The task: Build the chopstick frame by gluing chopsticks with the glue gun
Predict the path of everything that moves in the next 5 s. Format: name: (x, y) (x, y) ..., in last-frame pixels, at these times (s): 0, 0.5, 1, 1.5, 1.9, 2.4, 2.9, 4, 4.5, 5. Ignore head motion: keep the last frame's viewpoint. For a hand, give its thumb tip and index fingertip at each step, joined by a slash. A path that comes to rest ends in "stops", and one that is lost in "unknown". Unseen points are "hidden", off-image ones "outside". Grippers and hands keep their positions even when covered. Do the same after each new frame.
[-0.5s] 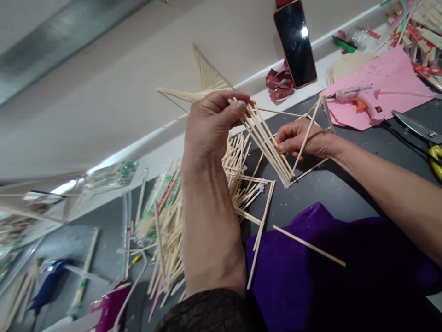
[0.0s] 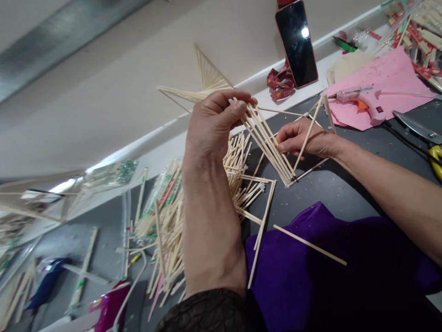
left hand: (252, 106)/(248, 97) (251, 106)/(248, 98) (250, 107)/(246, 98) (251, 105)/(247, 99) (252, 105)/(248, 99) (254, 104)/(249, 100) (252, 103)/(248, 100) (236, 86)/(254, 104) (239, 88)/(254, 104) (241, 89)/(255, 106)
right hand: (277, 150)/(278, 148) (277, 150)/(278, 149) (278, 150)/(278, 149) (269, 137)/(273, 136) (268, 136)/(271, 133) stops

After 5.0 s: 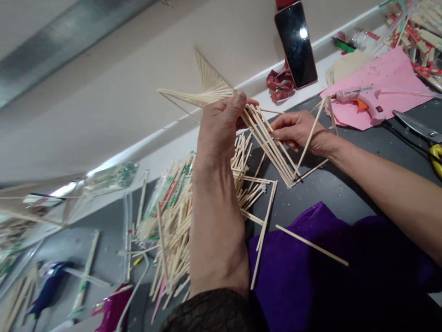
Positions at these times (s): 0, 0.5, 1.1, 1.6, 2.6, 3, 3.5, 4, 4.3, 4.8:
left hand: (242, 91)/(255, 107) (241, 90)/(256, 105) (245, 86)/(256, 107) (242, 87)/(256, 105) (246, 88)/(255, 104) (248, 87)/(256, 105) (250, 99)/(245, 105) (284, 144)/(275, 147) (297, 161)/(292, 159) (298, 164)/(294, 163)

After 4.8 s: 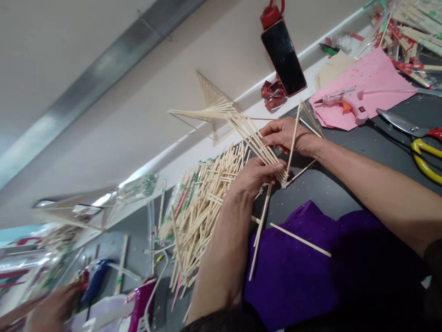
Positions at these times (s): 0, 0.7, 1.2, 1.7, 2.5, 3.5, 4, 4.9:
chopstick frame: (274, 144) (276, 145) (266, 146) (268, 148) (299, 167) (300, 164) stops
left hand: (286, 167)/(285, 166) (288, 168)/(287, 169) (269, 169)/(272, 168) (268, 175)/(272, 174) (281, 205)/(288, 204) (285, 201)/(291, 199) stops
right hand: (262, 142)/(260, 141) (264, 134)/(264, 139) (268, 138)/(261, 140) (276, 206)/(285, 214) (257, 113)/(267, 123) (256, 112)/(275, 124) stops

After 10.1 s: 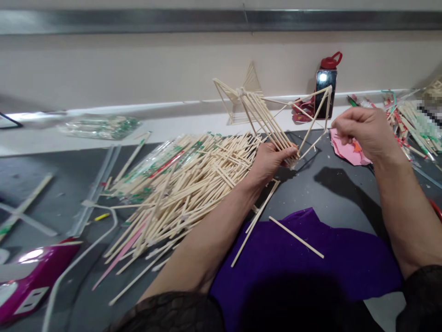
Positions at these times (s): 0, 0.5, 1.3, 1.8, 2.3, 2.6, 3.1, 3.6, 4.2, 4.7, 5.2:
chopstick frame: (287, 124) (283, 115) (238, 103) (247, 96) (254, 103) (261, 89) (258, 105) (282, 108) (282, 117) (284, 128) (279, 134)
left hand: (298, 149)/(296, 150) (297, 144)/(294, 145) (264, 126)/(263, 128) (274, 127)/(273, 127) (284, 131)/(280, 131) (289, 125)/(283, 123) (289, 140)/(284, 140) (301, 140)/(298, 141) (297, 140)/(292, 142) (301, 151)/(299, 152) unknown
right hand: (333, 123)/(337, 129) (325, 142)/(324, 126) (352, 115)/(350, 117) (297, 146)/(293, 142) (377, 58)/(361, 68) (336, 80)/(324, 97) (311, 92)/(309, 112) (307, 83)/(307, 108) (327, 71)/(323, 99) (303, 96)/(305, 116) (290, 104)/(294, 120)

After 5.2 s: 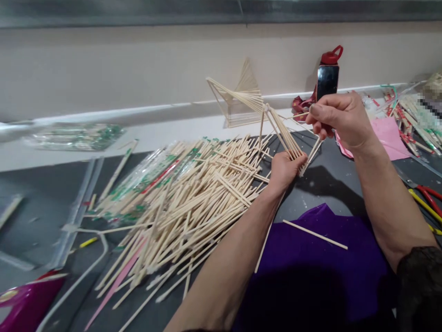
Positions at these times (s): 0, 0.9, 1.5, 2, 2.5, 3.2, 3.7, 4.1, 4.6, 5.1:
pink glue gun: hidden hidden (364, 138) (382, 123) (368, 136) (345, 160) stops
right hand: (304, 103)/(308, 121) (345, 99)/(341, 111) (365, 150)/(371, 147) (377, 140)/(382, 135) (363, 152)/(360, 145) (340, 174)/(343, 169) stops

